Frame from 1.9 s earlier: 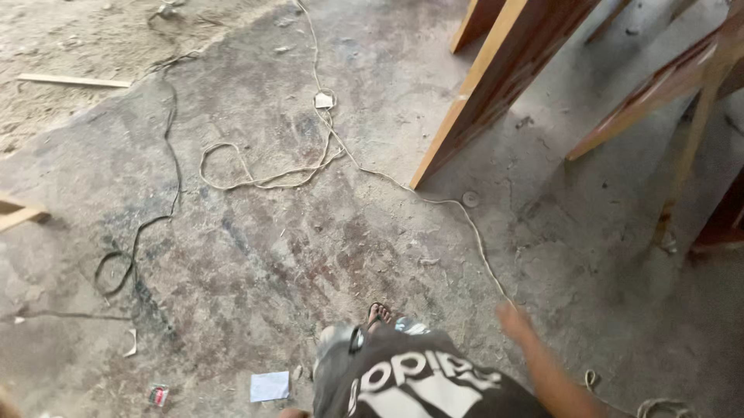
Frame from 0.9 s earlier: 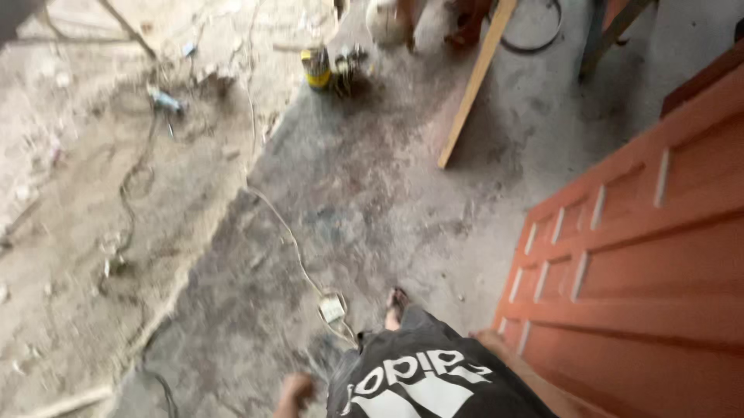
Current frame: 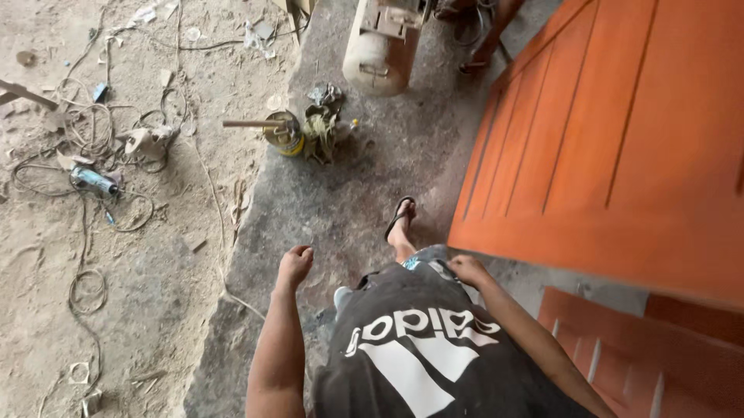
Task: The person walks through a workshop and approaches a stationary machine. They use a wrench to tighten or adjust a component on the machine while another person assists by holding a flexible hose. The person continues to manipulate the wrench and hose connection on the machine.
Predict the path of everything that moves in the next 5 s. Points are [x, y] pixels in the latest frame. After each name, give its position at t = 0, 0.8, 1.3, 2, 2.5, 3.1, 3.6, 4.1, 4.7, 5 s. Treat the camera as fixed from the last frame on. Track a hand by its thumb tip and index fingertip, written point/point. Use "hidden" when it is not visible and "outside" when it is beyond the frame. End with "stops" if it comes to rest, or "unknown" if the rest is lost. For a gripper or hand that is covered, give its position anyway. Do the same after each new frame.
left hand: [312, 242]/[309, 242] [327, 50]/[328, 56] [426, 94]/[426, 105] [383, 53]/[382, 64] [390, 73]/[388, 83] [404, 65]/[401, 75] outside outside outside outside
right hand: [443, 254]/[446, 254] outside outside outside outside/[526, 4] outside outside outside outside outside

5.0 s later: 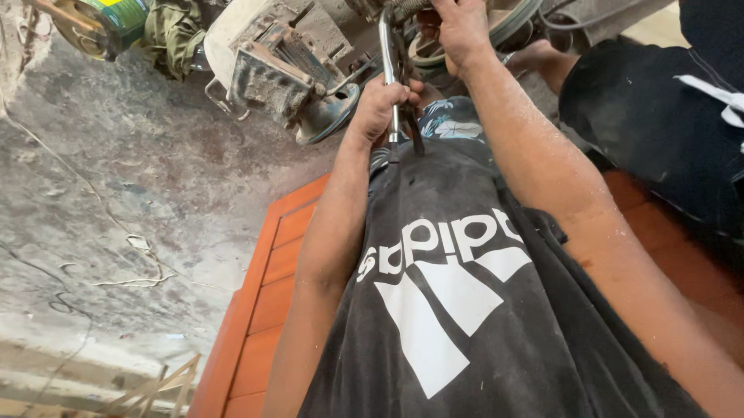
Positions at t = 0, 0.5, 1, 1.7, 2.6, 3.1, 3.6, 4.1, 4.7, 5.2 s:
metal locking pliers (wrench): [392, 79] [409, 149] [468, 129] [535, 39] outside outside outside outside outside [582, 8]
ribbed flexible hose: [406, 8] [406, 8] [406, 8] [406, 8] [406, 8] [406, 8] [406, 8] [406, 8] [406, 8] [446, 2]
left hand: [406, 89]/[420, 81] [418, 161]/[428, 151] [481, 165]/[484, 149] [560, 90]/[533, 50] [612, 2]/outside [604, 8]/outside [614, 17]/[560, 10] [630, 14]/[579, 16] [638, 21]/[596, 18] [617, 38]/[559, 32]

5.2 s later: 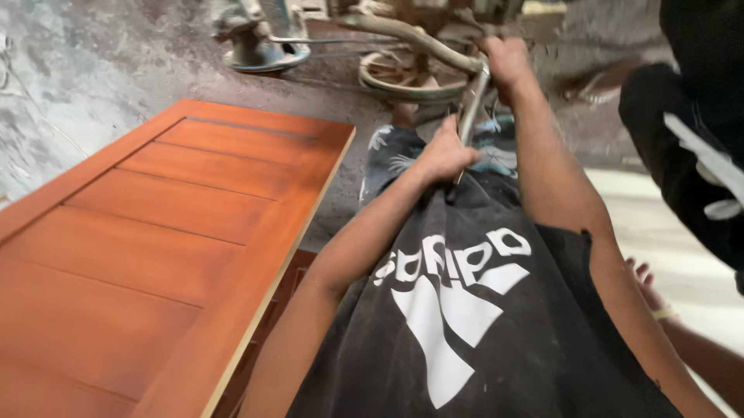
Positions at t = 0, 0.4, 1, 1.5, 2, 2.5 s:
metal locking pliers (wrench): [471, 116] [389, 112] [314, 120] [311, 122] [315, 123] [301, 137]
ribbed flexible hose: [417, 37] [417, 16] [428, 20] [420, 24] [384, 23] [329, 18]
left hand: [475, 152]/[453, 121] [396, 165]/[393, 126] [320, 153]/[325, 120] [313, 163]/[321, 129] [316, 160]/[322, 130] [304, 172]/[309, 138]
right hand: [483, 45]/[478, 55] [497, 28]/[499, 32] [517, 33]/[504, 34] [506, 44]/[526, 29] [441, 49]/[455, 28] [358, 26]/[378, 22]

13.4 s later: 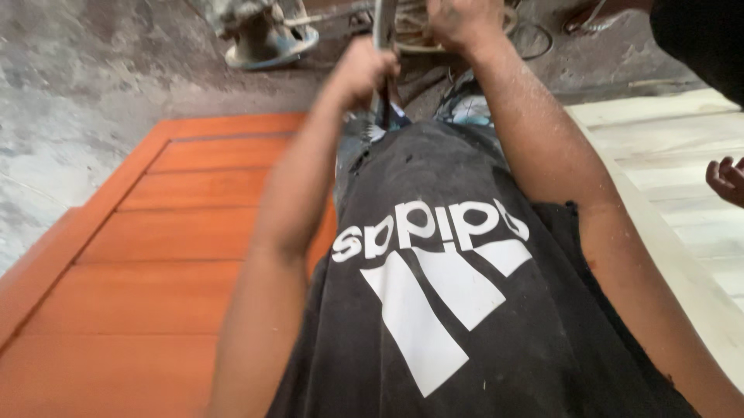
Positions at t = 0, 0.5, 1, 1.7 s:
metal locking pliers (wrench): [382, 52] [346, 60] [342, 87] [331, 154]
left hand: [401, 62]/[402, 61] [361, 67]/[368, 66] [352, 88]/[365, 88] [337, 154]/[352, 143]

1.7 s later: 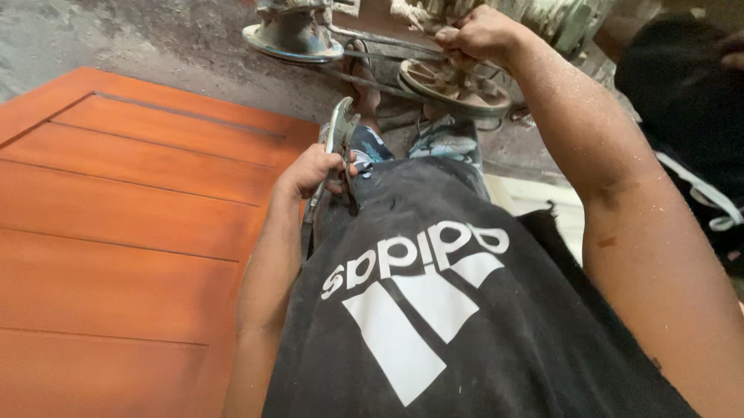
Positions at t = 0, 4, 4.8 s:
metal locking pliers (wrench): [331, 160] [421, 80] [401, 94]
ribbed flexible hose: [448, 26] [493, 60] [501, 65]
left hand: [340, 162]/[353, 156] [427, 93]/[422, 91] [413, 109]/[414, 97]
right hand: [437, 35]/[449, 51] [457, 62]/[464, 47] [461, 58]/[476, 34]

